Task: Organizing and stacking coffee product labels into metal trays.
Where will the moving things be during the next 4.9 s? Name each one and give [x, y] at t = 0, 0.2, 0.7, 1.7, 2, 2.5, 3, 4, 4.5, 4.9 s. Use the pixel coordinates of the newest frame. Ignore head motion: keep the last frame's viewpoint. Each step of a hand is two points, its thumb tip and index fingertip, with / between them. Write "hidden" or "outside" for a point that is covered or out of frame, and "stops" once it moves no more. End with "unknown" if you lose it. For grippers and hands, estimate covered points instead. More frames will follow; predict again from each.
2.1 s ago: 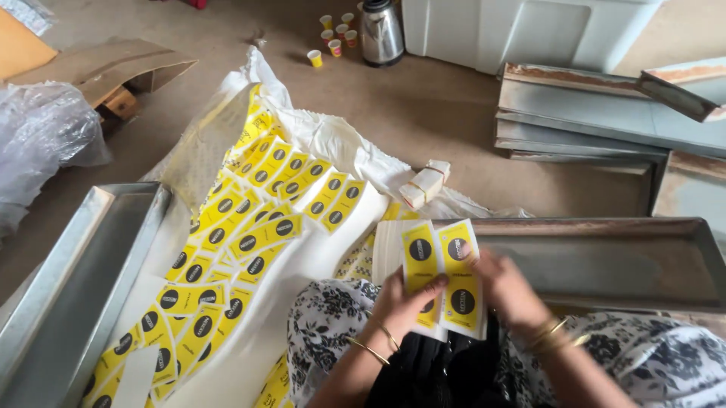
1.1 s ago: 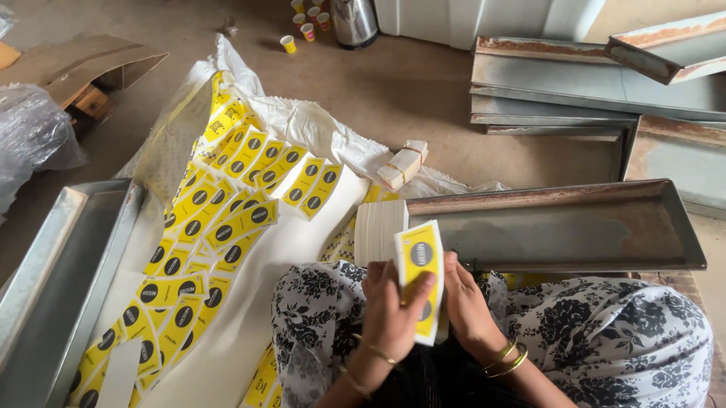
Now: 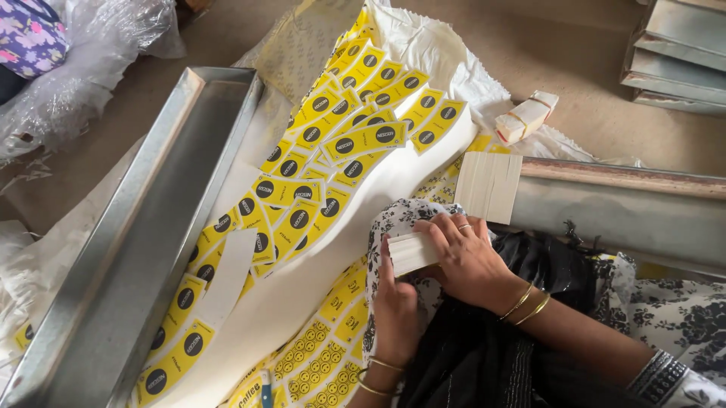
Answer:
stack of yellow coffee labels: [416, 252] [419, 249] [449, 252] [408, 243] [408, 243] [412, 250] [537, 179] [537, 179] stops
left hand: [389, 282]/[371, 239] [402, 250]/[383, 211] [419, 231]/[403, 215] [365, 256]/[363, 223] [368, 263]/[362, 230] [420, 275]/[401, 222] [484, 159]/[507, 109] [567, 258]/[560, 250] [526, 201]/[526, 200] [507, 216]/[511, 190]
right hand: [425, 274]/[418, 225] [426, 271]/[416, 231] [494, 219]/[454, 195] [422, 265]/[420, 218] [426, 265]/[419, 219] [422, 268]/[424, 223] [533, 192]/[545, 179] [546, 169]/[563, 176] [557, 179]/[561, 177] [541, 177]/[549, 168]

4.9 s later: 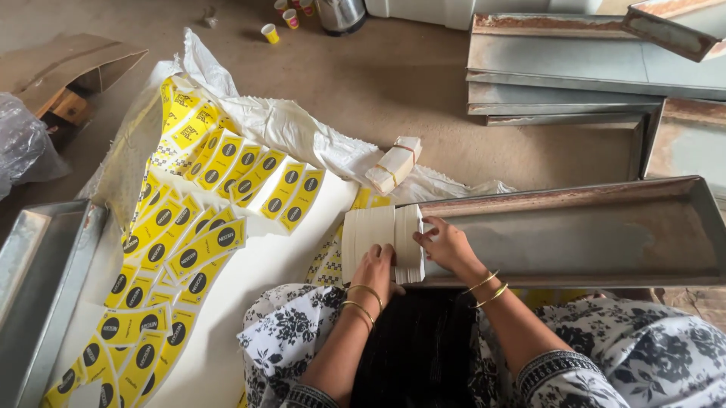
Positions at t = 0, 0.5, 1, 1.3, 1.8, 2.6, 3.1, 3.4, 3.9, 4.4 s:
left hand: [391, 282]/[388, 255] [399, 286]/[392, 229] [406, 288]/[396, 232] [412, 289]/[409, 231] [426, 284]/[418, 226] [392, 279]/[421, 232] [396, 280]/[413, 226] [406, 287]/[410, 228] [412, 270]/[393, 219] [418, 290]/[413, 227]

